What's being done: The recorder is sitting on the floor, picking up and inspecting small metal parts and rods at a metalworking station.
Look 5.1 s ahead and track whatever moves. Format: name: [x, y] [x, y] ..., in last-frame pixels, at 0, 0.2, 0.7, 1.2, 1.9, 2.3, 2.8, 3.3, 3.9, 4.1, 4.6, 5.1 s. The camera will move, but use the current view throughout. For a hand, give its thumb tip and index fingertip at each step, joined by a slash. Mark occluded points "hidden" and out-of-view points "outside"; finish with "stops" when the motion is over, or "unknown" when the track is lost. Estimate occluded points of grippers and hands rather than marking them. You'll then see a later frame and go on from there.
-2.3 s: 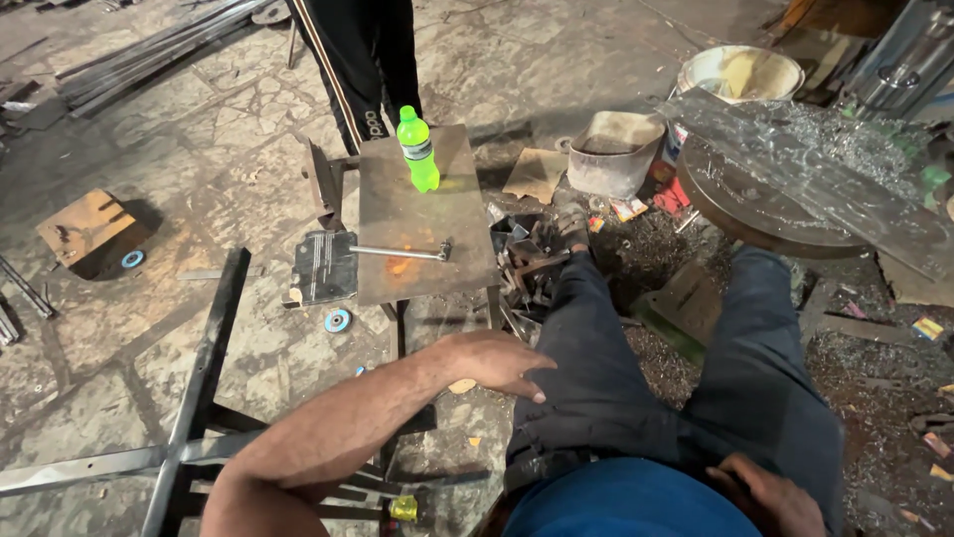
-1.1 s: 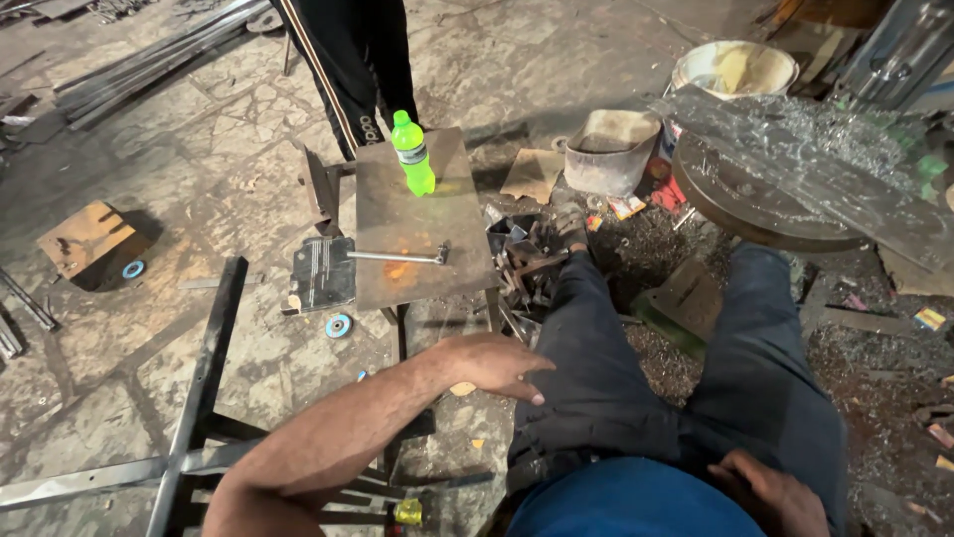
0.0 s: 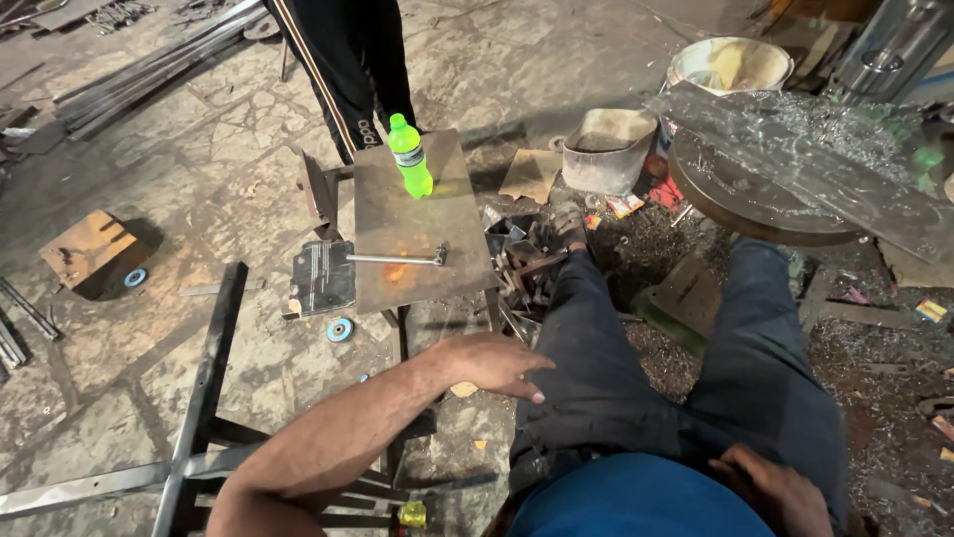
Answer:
right hand: [741, 482]/[722, 461] [740, 486]/[722, 459] [735, 485]/[725, 458] [732, 480]/[722, 462] [723, 476]/[725, 465] [731, 477]/[725, 460] [728, 476]/[722, 462] [728, 474]/[713, 459] [700, 460]/[709, 452] [697, 454]/[709, 448] [702, 463]/[706, 450] [719, 452]/[730, 438]

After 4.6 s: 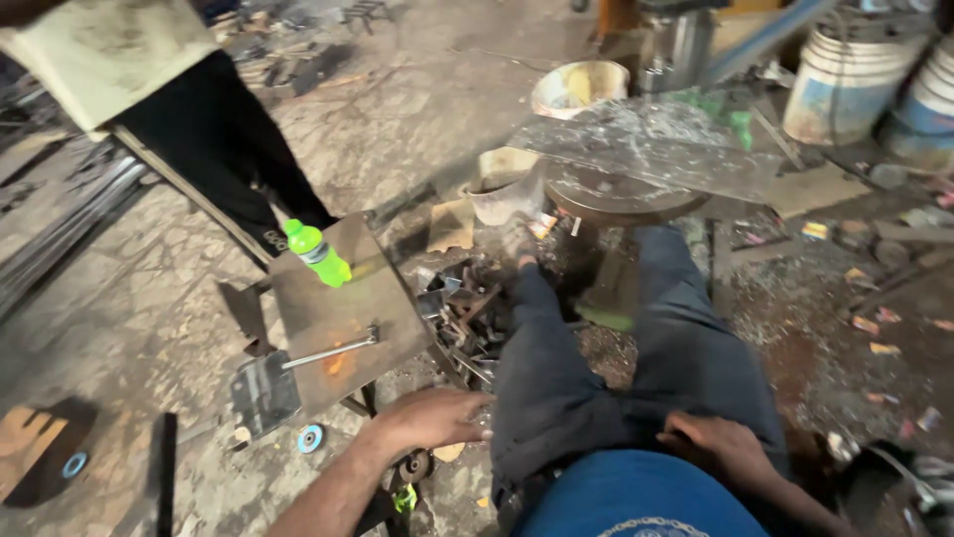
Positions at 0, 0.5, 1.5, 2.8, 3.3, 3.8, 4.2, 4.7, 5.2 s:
left hand: [485, 435]/[490, 394] [496, 444]/[506, 402] [495, 447]/[500, 404] [497, 448]/[501, 403] [497, 452]/[503, 408] [500, 449]/[505, 405] [501, 447]/[507, 403] stops
right hand: [670, 443]/[670, 430] [683, 427]/[688, 411] [701, 429]/[701, 419] [695, 431]/[707, 425] [687, 431]/[706, 428] [689, 433]/[706, 429] [691, 437]/[710, 431] [695, 452]/[706, 443] [691, 447]/[702, 440]

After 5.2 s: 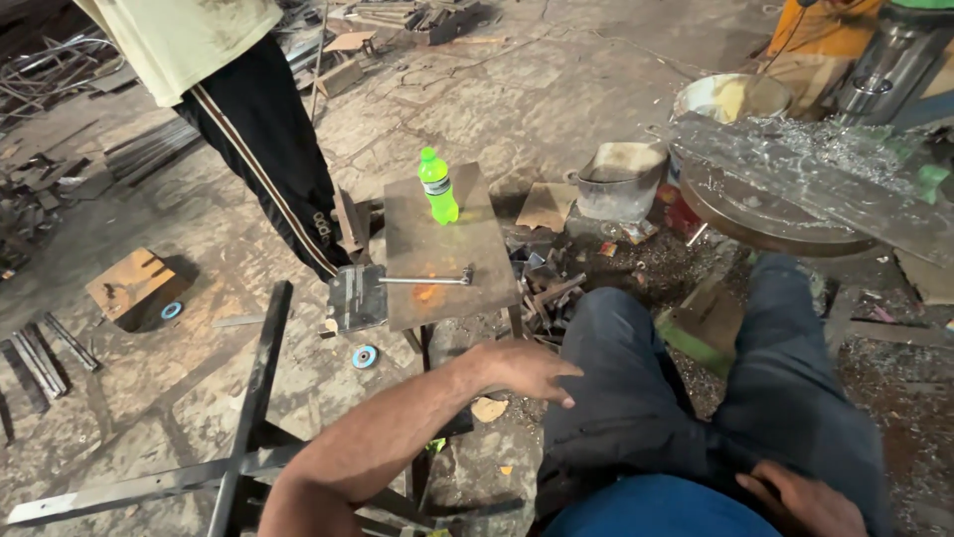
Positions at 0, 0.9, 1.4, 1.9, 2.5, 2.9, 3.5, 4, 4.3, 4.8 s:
left hand: [568, 409]/[580, 373] [573, 396]/[585, 362] [573, 399]/[585, 362] [576, 403]/[587, 366] [575, 406]/[585, 374] [580, 386]/[594, 347] [562, 420]/[572, 399] [564, 402]/[574, 363] [588, 309]/[580, 247] [577, 420]/[586, 395]
right hand: [743, 487]/[756, 485] [748, 487]/[766, 484] [753, 487]/[766, 483] [763, 489]/[776, 484] [765, 481]/[782, 481] [763, 486]/[776, 479] [763, 482]/[777, 479] [760, 455]/[779, 451] [759, 454]/[777, 451] [749, 484]/[762, 482]

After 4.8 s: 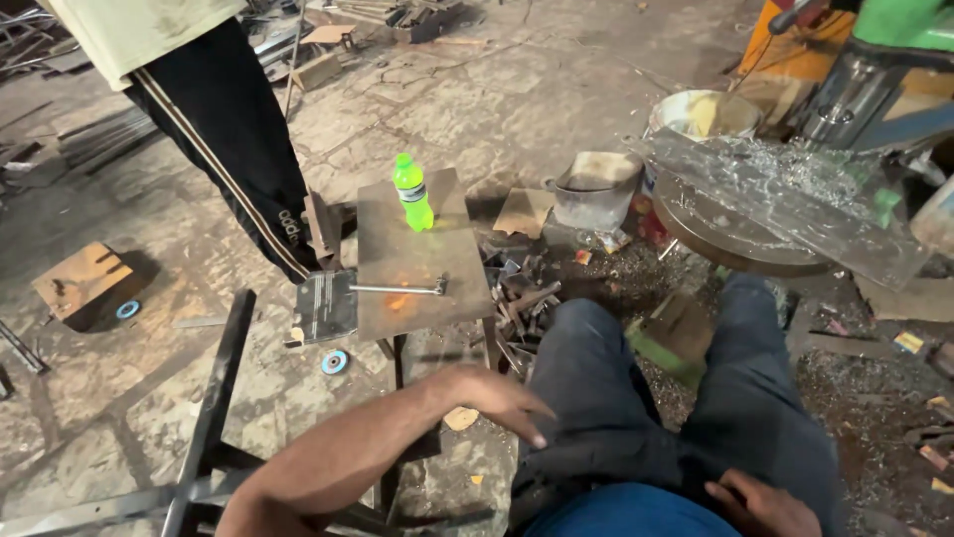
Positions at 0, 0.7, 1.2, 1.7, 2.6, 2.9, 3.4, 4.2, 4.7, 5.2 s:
left hand: [542, 440]/[554, 411] [456, 295]/[449, 280] [414, 310]/[420, 297] [416, 313]/[416, 290] [386, 311]/[383, 293] [405, 287]/[393, 281] [397, 284]/[391, 282] [370, 242]/[377, 255] [376, 244]/[376, 254] [394, 252]/[396, 243]

